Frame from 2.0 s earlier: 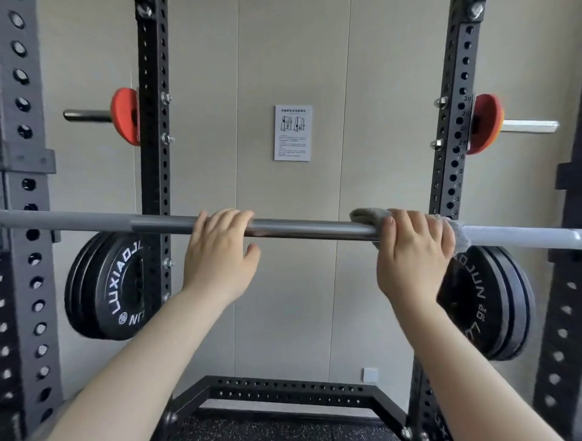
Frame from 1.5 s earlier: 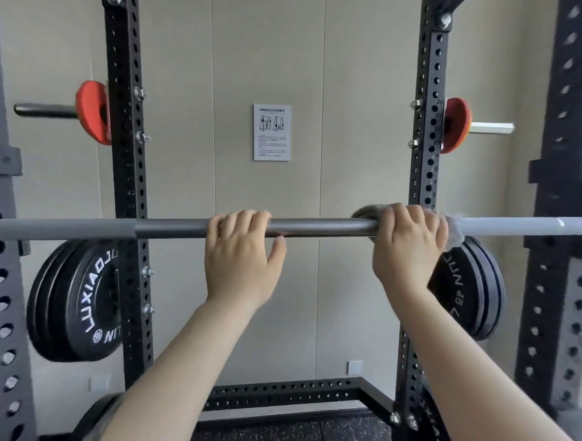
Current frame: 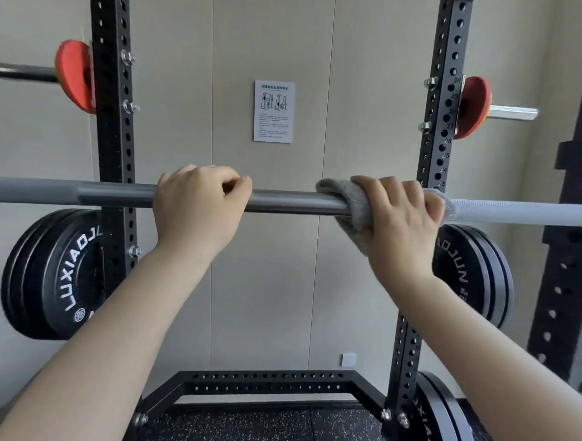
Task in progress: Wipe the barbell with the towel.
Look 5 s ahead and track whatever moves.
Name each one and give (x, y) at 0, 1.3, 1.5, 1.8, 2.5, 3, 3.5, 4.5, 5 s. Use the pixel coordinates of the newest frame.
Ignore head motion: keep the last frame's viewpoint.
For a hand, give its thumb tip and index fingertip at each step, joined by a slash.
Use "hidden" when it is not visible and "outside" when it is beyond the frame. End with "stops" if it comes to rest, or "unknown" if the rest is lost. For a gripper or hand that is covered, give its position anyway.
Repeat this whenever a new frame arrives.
gray towel: (377, 207) (395, 199) (341, 202) (348, 198) (383, 207) (388, 210) (410, 203) (275, 190) (186, 196)
left hand: (242, 171)/(241, 193) (244, 172)/(236, 200) (244, 172)/(236, 200) (241, 173)/(237, 199) (242, 174)/(239, 197) (243, 175)/(241, 198) (241, 174)/(240, 199) (118, 198)/(142, 183) (13, 177)/(44, 184)
right hand: (352, 207)/(362, 178) (386, 181)/(368, 190) (337, 196)/(329, 180) (334, 180)/(323, 188) (394, 186)/(380, 189) (395, 177)/(384, 197) (425, 185)/(399, 197) (283, 179)/(271, 188) (164, 172)/(168, 178)

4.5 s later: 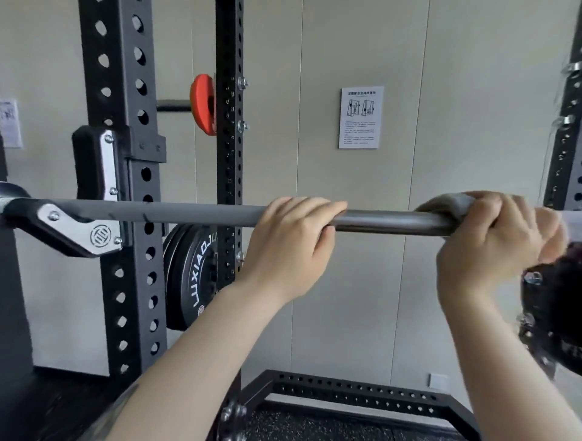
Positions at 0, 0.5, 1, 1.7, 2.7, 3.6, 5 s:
gray towel: (477, 214) (386, 220) (318, 221) (291, 216) (193, 210) (175, 213) (250, 218)
left hand: (325, 223)/(338, 207) (241, 206)/(253, 209) (215, 198)/(222, 218) (212, 200)/(219, 219) (122, 197)/(136, 214) (119, 199)/(138, 209) (181, 193)/(187, 207)
right hand: (497, 203)/(465, 211) (368, 198)/(355, 202) (298, 188)/(306, 213) (286, 210)/(284, 199) (175, 215)/(180, 204) (140, 202)/(152, 187) (225, 206)/(236, 199)

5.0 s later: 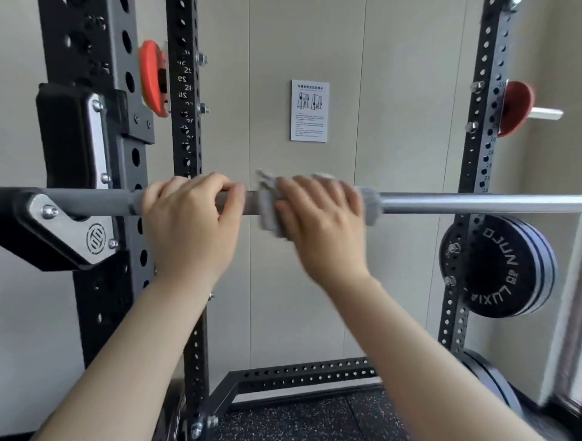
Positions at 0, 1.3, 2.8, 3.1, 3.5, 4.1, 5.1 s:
gray towel: (316, 204) (326, 200) (339, 201) (390, 197) (465, 199) (466, 200) (470, 199)
left hand: (233, 177)/(231, 195) (227, 178)/(229, 195) (275, 180)/(273, 206) (294, 184)/(295, 195) (359, 188)/(360, 194) (397, 168)/(398, 181) (409, 183)/(401, 209)
right hand: (293, 191)/(290, 184) (261, 185)/(268, 193) (306, 185)/(309, 191) (345, 181)/(333, 186) (436, 162)/(406, 184) (429, 186)/(412, 192) (460, 193)/(444, 186)

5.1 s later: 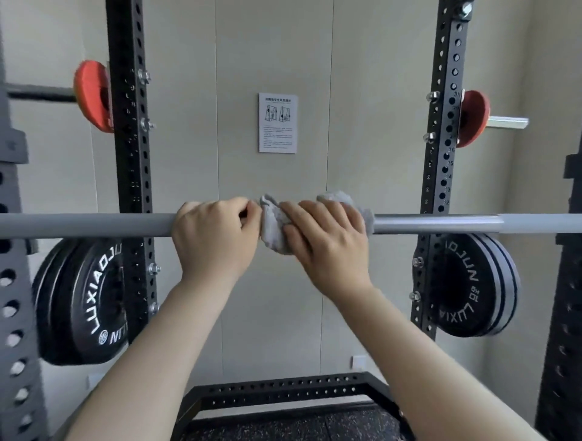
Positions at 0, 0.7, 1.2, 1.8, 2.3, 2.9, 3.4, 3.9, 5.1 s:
gray towel: (314, 220) (344, 225) (318, 219) (303, 223) (354, 223) (414, 223) (386, 237) (358, 232) (526, 215)
left hand: (246, 204)/(240, 231) (250, 196)/(236, 232) (191, 201)/(195, 225) (223, 198)/(229, 221) (260, 204)/(260, 231) (281, 210)/(279, 231) (301, 201)/(305, 216) (314, 207)/(305, 220) (390, 202)/(376, 226)
right hand: (295, 214)/(292, 206) (328, 211)/(338, 207) (305, 230)/(307, 201) (268, 218)/(273, 215) (328, 199)/(326, 218) (406, 218)/(399, 216) (372, 211)/(382, 222) (339, 205)/(344, 226) (508, 210)/(487, 213)

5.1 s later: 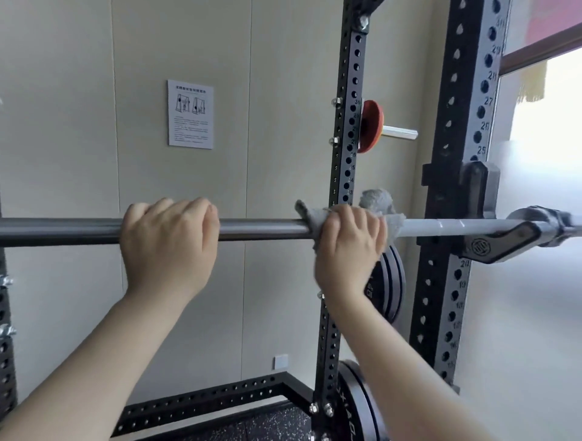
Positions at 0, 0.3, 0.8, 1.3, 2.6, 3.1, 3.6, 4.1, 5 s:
gray towel: (355, 220) (379, 224) (395, 226) (425, 218) (279, 224) (272, 224) (219, 226) (205, 226) (237, 220)
left hand: (202, 205)/(198, 232) (194, 204)/(191, 230) (193, 209)/(197, 231) (193, 208)/(195, 229) (202, 209)/(201, 233) (109, 204)/(125, 206) (67, 204)/(61, 245) (66, 206)/(62, 244) (66, 205)/(73, 237)
right hand: (337, 215)/(327, 218) (377, 218)/(367, 216) (400, 212)/(391, 218) (430, 215)/(418, 223) (265, 218)/(260, 217) (271, 226)/(267, 210) (200, 219)/(207, 220) (161, 214)/(173, 216) (191, 221)/(197, 217)

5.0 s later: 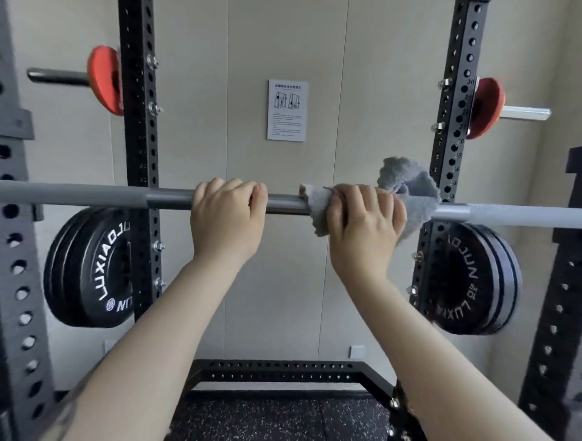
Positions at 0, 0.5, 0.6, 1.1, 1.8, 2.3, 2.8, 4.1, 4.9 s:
gray towel: (377, 200) (315, 194) (300, 197) (237, 192) (279, 195) (252, 189) (292, 201) (439, 213) (339, 193)
left hand: (255, 182)/(252, 207) (159, 175)/(168, 189) (150, 173)/(151, 198) (148, 178)/(142, 203) (116, 174)/(118, 204) (113, 175)/(114, 202) (169, 182)/(175, 202) (264, 181)/(260, 211) (265, 188)/(261, 211)
right hand: (338, 199)/(339, 197) (293, 184)/(293, 196) (265, 199)/(277, 188) (206, 181)/(212, 195) (274, 180)/(274, 199) (243, 178)/(238, 191) (282, 175)/(279, 195) (450, 186)/(438, 201) (303, 188)/(300, 200)

